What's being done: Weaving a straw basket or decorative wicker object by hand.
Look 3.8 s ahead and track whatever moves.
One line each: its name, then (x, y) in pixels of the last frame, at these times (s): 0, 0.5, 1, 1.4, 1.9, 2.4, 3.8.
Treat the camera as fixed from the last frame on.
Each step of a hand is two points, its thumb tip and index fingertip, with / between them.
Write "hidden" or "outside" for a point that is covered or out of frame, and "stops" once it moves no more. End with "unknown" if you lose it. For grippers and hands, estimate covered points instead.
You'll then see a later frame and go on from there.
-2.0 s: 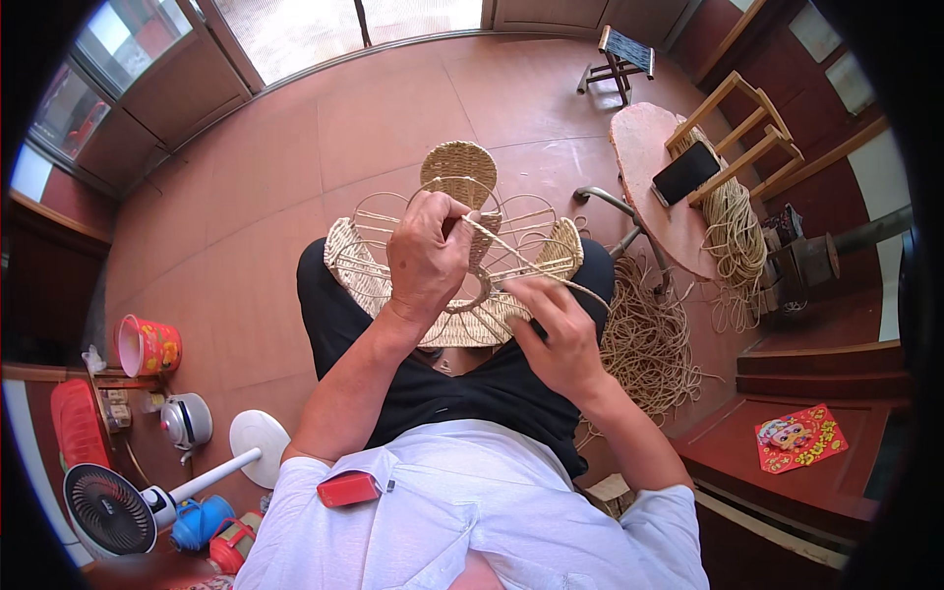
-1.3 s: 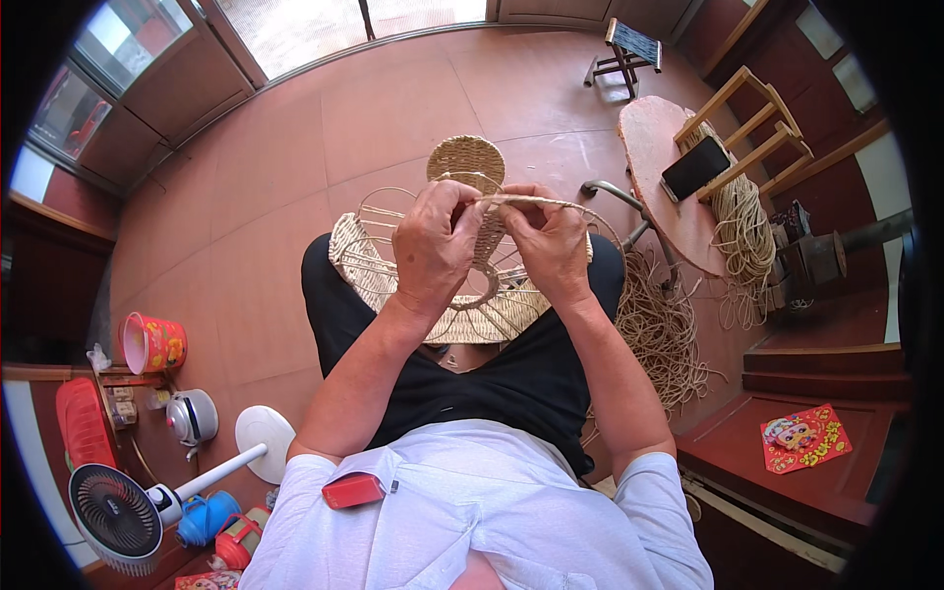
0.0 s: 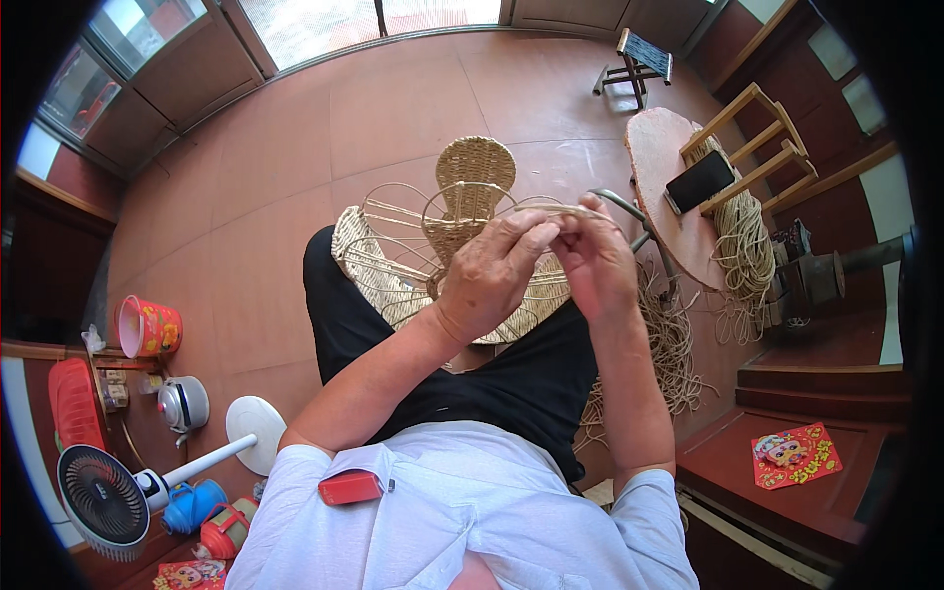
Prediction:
long straw weaving cord: (568, 211) (675, 327) (572, 286) (533, 274) (528, 189) (533, 181) (547, 193)
left hand: (528, 243)/(551, 219) (556, 256)/(550, 248) (514, 261)/(518, 253) (483, 204)/(485, 203) (482, 203)/(484, 202) (483, 198)/(485, 199) (451, 212)/(457, 200)
right hand: (585, 208)/(584, 195) (782, 373)/(772, 387) (753, 372)/(756, 371) (582, 263)/(580, 244) (522, 208)/(512, 202) (521, 215)/(510, 213) (493, 209)/(489, 206)

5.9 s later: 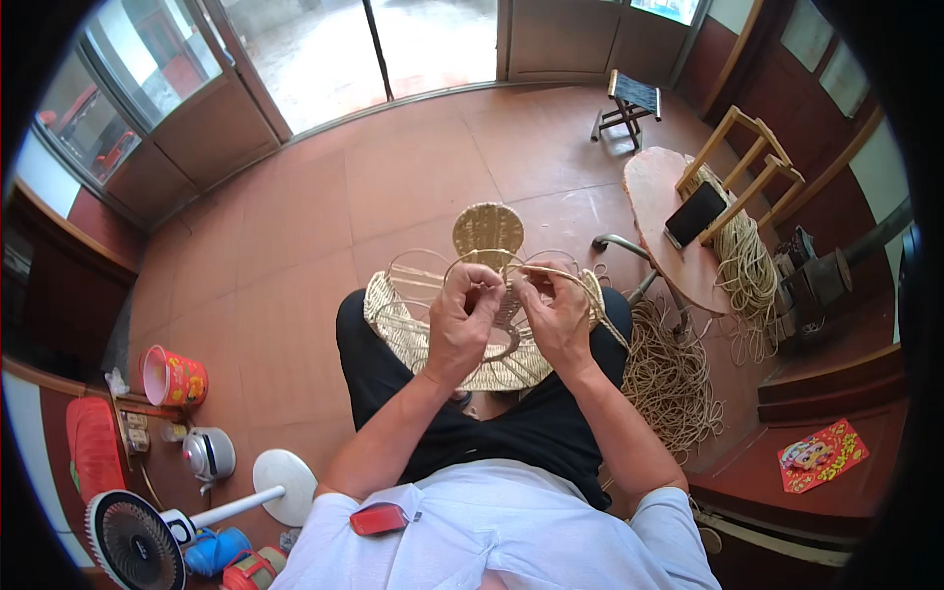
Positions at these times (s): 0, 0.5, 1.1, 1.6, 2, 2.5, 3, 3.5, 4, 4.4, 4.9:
partly woven straw basket on a wire frame: (493, 310) (478, 307) (478, 305) (477, 308) (475, 311) (471, 314) (479, 308) stops
long straw weaving cord: (558, 271) (467, 270) (518, 205) (494, 243) (484, 243) (420, 266) (306, 295) (267, 355) (349, 308) (367, 309) (451, 257)
left hand: (498, 291)/(493, 285) (393, 243)/(393, 237) (510, 187)/(504, 173) (470, 252)/(466, 225) (463, 252)/(458, 245) (375, 262)/(371, 267) (172, 329)/(169, 323) (115, 399)/(128, 421) (423, 274)/(434, 263) (439, 259)/(455, 239) (440, 282)/(442, 248)
right hand: (514, 283)/(511, 270) (495, 307)/(485, 269) (486, 303)/(484, 260) (494, 297)/(484, 264) (493, 294)/(483, 264) (473, 289)/(467, 271) (440, 271)/(452, 280) (439, 268)/(449, 275) (443, 270)/(457, 279) (446, 270)/(459, 263) (461, 287)/(472, 280)

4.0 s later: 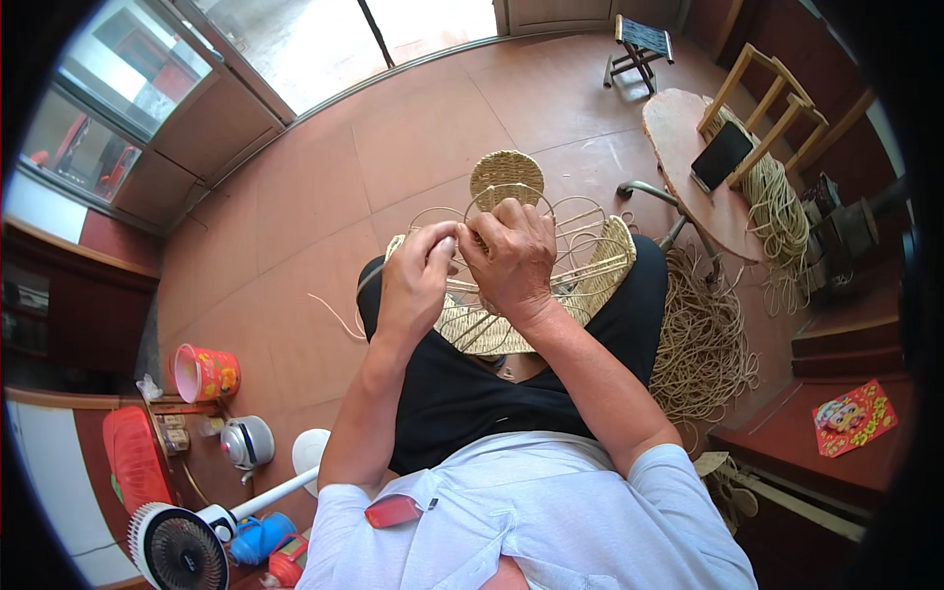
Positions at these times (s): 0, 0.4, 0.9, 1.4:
long straw weaving cord: (369, 280) (388, 279) (469, 216) (579, 245)
left hand: (442, 236)/(453, 224) (458, 219)/(472, 196) (461, 243)/(460, 207) (469, 228)/(473, 226)
right hand: (463, 230)/(478, 238) (466, 230)/(478, 221) (483, 246)/(494, 238) (716, 242)/(705, 260)

